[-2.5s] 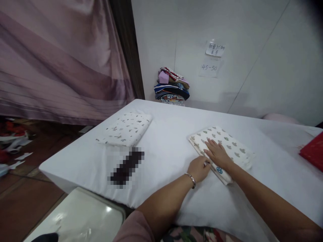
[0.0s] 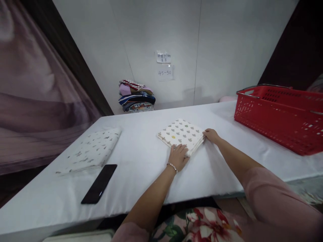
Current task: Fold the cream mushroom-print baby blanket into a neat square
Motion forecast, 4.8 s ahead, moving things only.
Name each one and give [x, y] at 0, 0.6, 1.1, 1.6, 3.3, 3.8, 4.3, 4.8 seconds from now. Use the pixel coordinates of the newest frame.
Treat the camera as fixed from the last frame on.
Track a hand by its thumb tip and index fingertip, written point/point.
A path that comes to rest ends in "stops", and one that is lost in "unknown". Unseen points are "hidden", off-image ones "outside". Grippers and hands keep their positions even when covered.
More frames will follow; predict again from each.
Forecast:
cream mushroom-print baby blanket: [182, 136] [184, 139] [185, 141] [187, 145] [167, 141] [163, 142] stops
left hand: [188, 158]/[189, 150] [176, 161]/[184, 151] [168, 160]/[177, 148] [173, 163]/[177, 152] unknown
right hand: [203, 133]/[203, 133] [204, 139]/[202, 134] [206, 145]/[206, 138] [209, 146]/[209, 137] [178, 131]/[182, 127] [178, 128]/[178, 124] [186, 128]/[186, 127] [180, 127]/[182, 130]

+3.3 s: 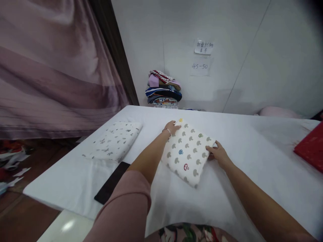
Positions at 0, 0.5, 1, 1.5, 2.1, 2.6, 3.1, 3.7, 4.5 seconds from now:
right hand: [206, 147]/[211, 141] [207, 141]/[206, 136] [218, 144]/[216, 142] [209, 141]/[210, 144] [209, 135]/[210, 138] [208, 141]/[210, 143] [207, 139]/[209, 142] [207, 139]/[207, 140] [208, 147]/[212, 139]

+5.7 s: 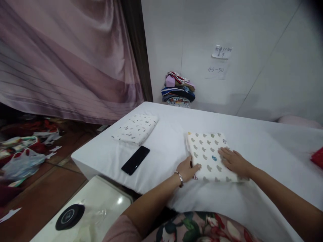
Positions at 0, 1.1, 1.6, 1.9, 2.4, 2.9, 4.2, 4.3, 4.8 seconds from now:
cream mushroom-print baby blanket: [212, 157] [211, 157] [210, 157] [210, 155] [210, 155] [211, 155] [201, 147] [198, 146] [195, 146]
left hand: [199, 164]/[195, 158] [189, 140]/[188, 137] [188, 139]/[187, 135] [185, 138]/[186, 134] [187, 136]/[186, 133] [188, 136]/[185, 133] [185, 141]/[181, 137] [181, 136]/[177, 131] [176, 139]/[169, 135]
right hand: [221, 160]/[216, 152] [211, 145]/[212, 138] [210, 144]/[211, 138] [190, 141]/[190, 134] [187, 143]/[187, 135] [187, 161]/[186, 149] unknown

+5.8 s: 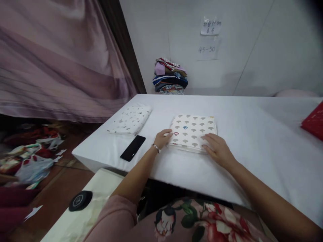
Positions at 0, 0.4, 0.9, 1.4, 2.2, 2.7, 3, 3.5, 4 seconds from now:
left hand: [172, 134]/[172, 131] [177, 146]/[178, 141] [180, 145]/[180, 142] [179, 144]/[180, 143] [177, 144]/[180, 145] [179, 147]/[181, 144] [179, 146]/[181, 144] [179, 143]/[180, 142] [182, 147]/[185, 147]
right hand: [206, 146]/[203, 138] [195, 149]/[192, 145] [195, 148]/[192, 145] [195, 149]/[192, 146] [196, 149]/[192, 147] [196, 151]/[192, 147] [198, 150]/[191, 146] [197, 146]/[192, 143] [196, 146]/[193, 143]

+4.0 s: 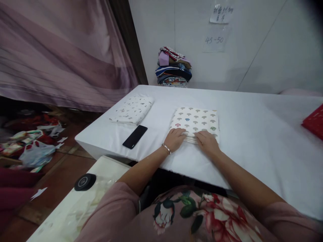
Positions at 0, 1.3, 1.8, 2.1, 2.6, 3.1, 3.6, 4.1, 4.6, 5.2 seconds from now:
cream mushroom-print baby blanket: [194, 125] [194, 125] [195, 125] [194, 125] [193, 125] [193, 125] [194, 127] [194, 128] [188, 118] [185, 117]
left hand: [183, 138]/[185, 138] [185, 137]/[187, 135] [172, 135]/[177, 130] [171, 136]/[177, 130] [170, 136]/[176, 131] [174, 132]/[175, 128] [172, 133]/[174, 128] [180, 114]/[176, 116] [176, 106]/[171, 106] [182, 120]/[181, 116]
right hand: [197, 137]/[194, 135] [197, 139]/[192, 135] [204, 141]/[199, 136] [210, 143]/[203, 138] [206, 145]/[202, 136] [204, 145]/[201, 134] [198, 118]/[200, 113] [199, 119]/[201, 114] [193, 119]/[194, 114] [197, 127]/[196, 123]

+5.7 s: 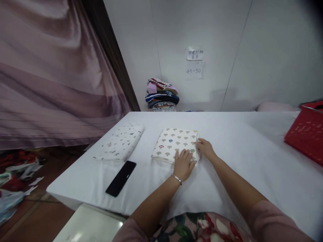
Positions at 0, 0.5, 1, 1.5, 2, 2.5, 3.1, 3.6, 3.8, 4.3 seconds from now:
left hand: [195, 162]/[194, 154] [199, 166]/[198, 154] [198, 166]/[197, 154] [199, 165]/[198, 154] [200, 165]/[198, 154] [173, 167]/[172, 157] [159, 157]/[157, 153] [158, 155]/[158, 152] [156, 156]/[158, 153] [156, 158]/[158, 154]
right hand: [196, 142]/[197, 139] [197, 143]/[198, 138] [196, 138]/[197, 131] [199, 139]/[199, 134] [188, 149]/[186, 144] [189, 151]/[187, 146] [189, 151]/[187, 146] [188, 151]/[187, 147] [188, 151]/[187, 147] [176, 163]/[173, 153]

